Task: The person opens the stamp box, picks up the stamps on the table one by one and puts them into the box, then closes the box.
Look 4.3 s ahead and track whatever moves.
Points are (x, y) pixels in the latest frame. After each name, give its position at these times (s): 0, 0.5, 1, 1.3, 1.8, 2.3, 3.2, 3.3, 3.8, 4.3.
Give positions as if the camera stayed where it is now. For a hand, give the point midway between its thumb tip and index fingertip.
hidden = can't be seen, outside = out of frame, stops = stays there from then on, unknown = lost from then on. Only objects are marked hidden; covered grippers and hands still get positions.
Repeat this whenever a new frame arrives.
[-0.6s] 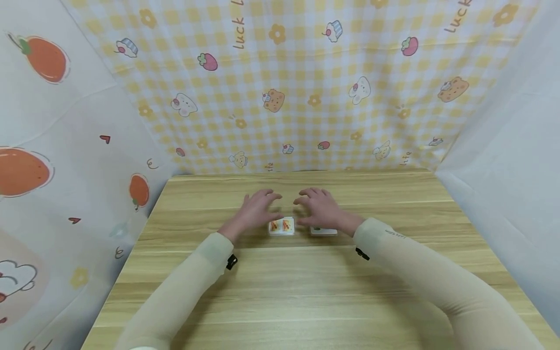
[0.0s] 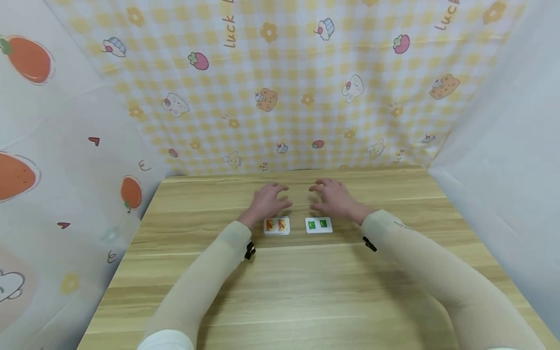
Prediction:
left hand: (287, 196) (295, 197) (302, 198) (302, 200) (301, 201) (302, 207) (307, 226) stops
right hand: (307, 199) (322, 196) (321, 198) (320, 200) (320, 201) (322, 207) (327, 225) stops

